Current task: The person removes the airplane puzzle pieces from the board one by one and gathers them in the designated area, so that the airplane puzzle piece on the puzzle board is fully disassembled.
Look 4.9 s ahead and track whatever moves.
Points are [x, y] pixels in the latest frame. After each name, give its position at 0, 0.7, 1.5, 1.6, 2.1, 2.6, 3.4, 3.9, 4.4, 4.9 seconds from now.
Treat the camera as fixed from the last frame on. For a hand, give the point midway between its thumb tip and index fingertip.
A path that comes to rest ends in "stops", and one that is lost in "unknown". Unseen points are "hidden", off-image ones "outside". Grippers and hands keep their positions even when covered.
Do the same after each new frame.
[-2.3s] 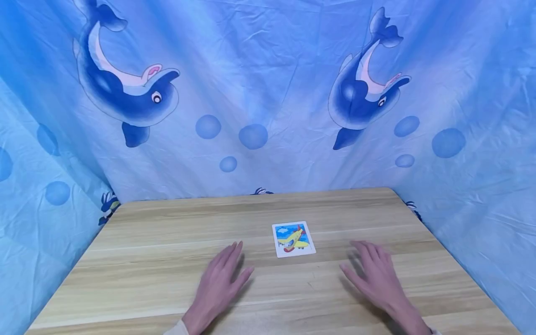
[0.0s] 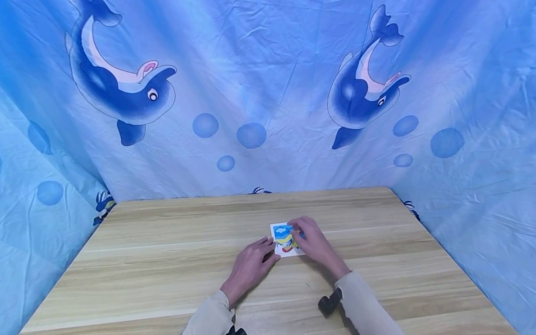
blue puzzle piece with white cloud: [281, 231] [279, 231] [280, 231] [280, 231] [280, 230] [280, 231] [280, 229] [279, 228] [281, 224] [287, 222]

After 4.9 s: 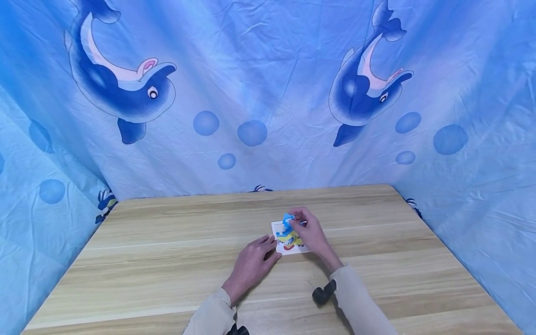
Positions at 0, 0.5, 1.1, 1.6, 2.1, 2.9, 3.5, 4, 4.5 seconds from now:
blue puzzle piece with white cloud: [288, 220] [305, 221] [327, 224] [337, 230] stops
right hand: [285, 219] [301, 221] [325, 223] [335, 229] [334, 229] [334, 229] [316, 225] [293, 228] [287, 228]

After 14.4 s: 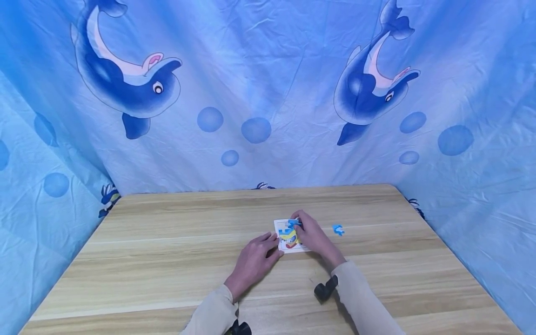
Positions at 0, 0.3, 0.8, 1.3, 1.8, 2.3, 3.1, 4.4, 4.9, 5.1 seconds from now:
blue sky puzzle piece with tabs: [294, 222] [294, 222] [294, 221] [293, 222] [293, 220] [294, 216] [332, 221] [355, 227] stops
right hand: [287, 225] [289, 223] [288, 223] [287, 223] [287, 222] [291, 216] [330, 219] [356, 224] stops

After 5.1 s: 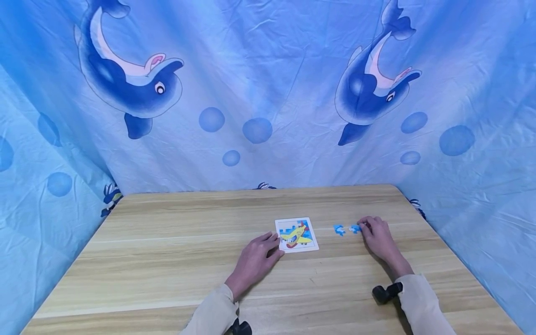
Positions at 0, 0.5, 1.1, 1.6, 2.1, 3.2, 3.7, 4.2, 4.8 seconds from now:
right hand: [358, 225] [345, 220] [307, 227] [297, 225] stops

